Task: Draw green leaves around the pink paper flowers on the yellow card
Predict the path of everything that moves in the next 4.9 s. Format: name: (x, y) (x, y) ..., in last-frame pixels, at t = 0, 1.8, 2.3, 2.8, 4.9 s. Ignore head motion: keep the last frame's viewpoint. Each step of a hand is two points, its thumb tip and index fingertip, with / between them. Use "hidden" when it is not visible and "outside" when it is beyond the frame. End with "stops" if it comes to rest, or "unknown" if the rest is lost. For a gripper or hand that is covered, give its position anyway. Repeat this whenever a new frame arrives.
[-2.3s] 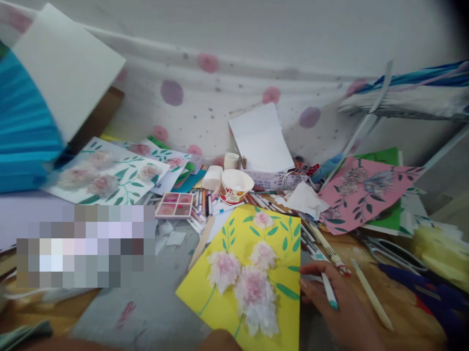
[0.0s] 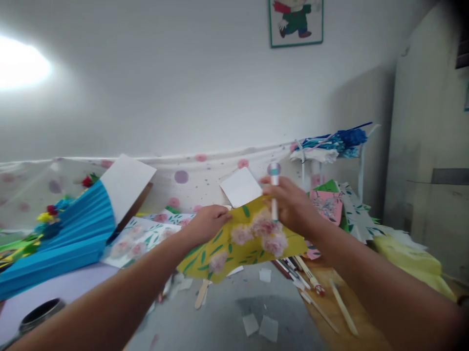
yellow card with pink paper flowers: (240, 239) (265, 333) (266, 339) (262, 337) (262, 337)
white marker with green ends: (275, 195) (309, 301) (311, 288) (297, 287) (286, 296)
left hand: (232, 217)/(228, 221) (225, 248)/(226, 249) (224, 256)/(225, 260) (235, 277)/(236, 281) (238, 349)/outside
right hand: (273, 200)/(269, 203) (291, 294)/(295, 303) (294, 280)/(293, 282) (283, 283)/(280, 288) (272, 295)/(276, 301)

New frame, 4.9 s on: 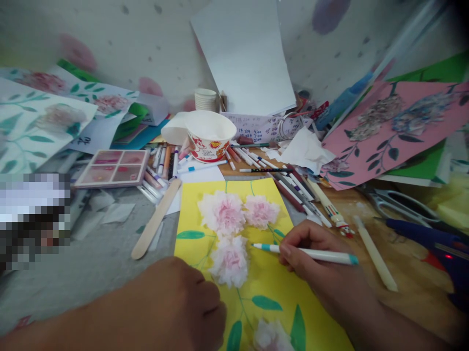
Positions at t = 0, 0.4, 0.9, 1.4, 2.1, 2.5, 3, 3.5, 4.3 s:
white marker with green ends: (308, 253) (307, 254) (312, 275) (309, 281) (310, 258) (300, 273) (301, 282) (306, 266) (301, 275)
right hand: (278, 246)/(285, 256) (280, 246)/(286, 256) (280, 263)/(288, 276) (279, 269)/(286, 282) (282, 245)/(289, 260) (270, 261)/(276, 275) (275, 262)/(279, 274) (278, 255)/(282, 270) (275, 259)/(278, 273)

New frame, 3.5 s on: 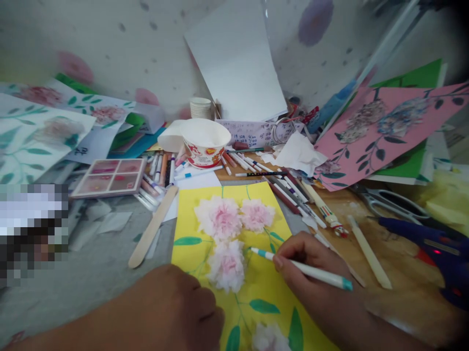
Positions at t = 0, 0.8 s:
white marker with green ends: (301, 267) (296, 276)

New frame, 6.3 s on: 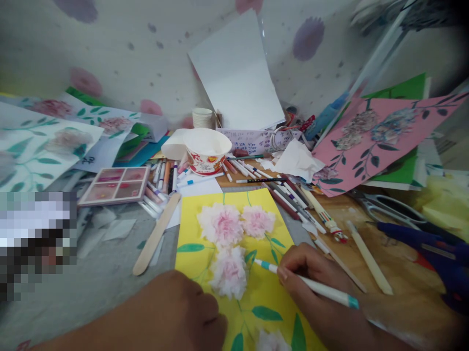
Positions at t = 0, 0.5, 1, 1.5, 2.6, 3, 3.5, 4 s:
white marker with green ends: (306, 282) (306, 287) (305, 293) (303, 296) (303, 293) (305, 289) (307, 290) (305, 275)
left hand: (205, 331)/outside (201, 338)/outside (197, 337)/outside (214, 344)/outside (206, 336)/outside (204, 341)/outside stops
right hand: (280, 266)/(284, 285) (281, 273)/(287, 291) (277, 275)/(283, 293) (276, 275)/(283, 293) (280, 269)/(282, 287) (282, 266)/(285, 286) (281, 270)/(285, 291) (282, 264)/(287, 283)

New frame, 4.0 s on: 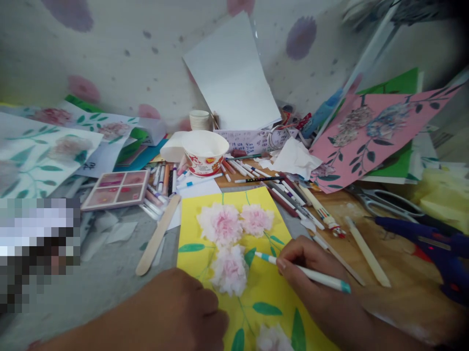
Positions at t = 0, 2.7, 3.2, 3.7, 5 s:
yellow card with pink paper flowers: (245, 283) (245, 283) (244, 290) (185, 327) (197, 306)
white marker with green ends: (303, 270) (343, 295) (332, 302) hidden (301, 219)
left hand: (207, 338)/outside (177, 220)/(163, 226) unknown
right hand: (280, 260)/(286, 278) (325, 288)/(312, 293) (341, 304)/(303, 294) unknown

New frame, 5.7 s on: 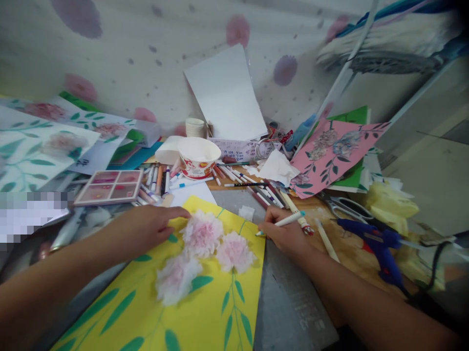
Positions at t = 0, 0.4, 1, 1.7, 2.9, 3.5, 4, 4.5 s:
white marker with green ends: (282, 222) (291, 222) (289, 229) (289, 231) (296, 227) (286, 231) stops
right hand: (261, 225)/(271, 229) (265, 223)/(275, 229) (263, 226)/(275, 236) (266, 231)/(276, 240) (271, 227)/(281, 236) (263, 226)/(274, 237) stops

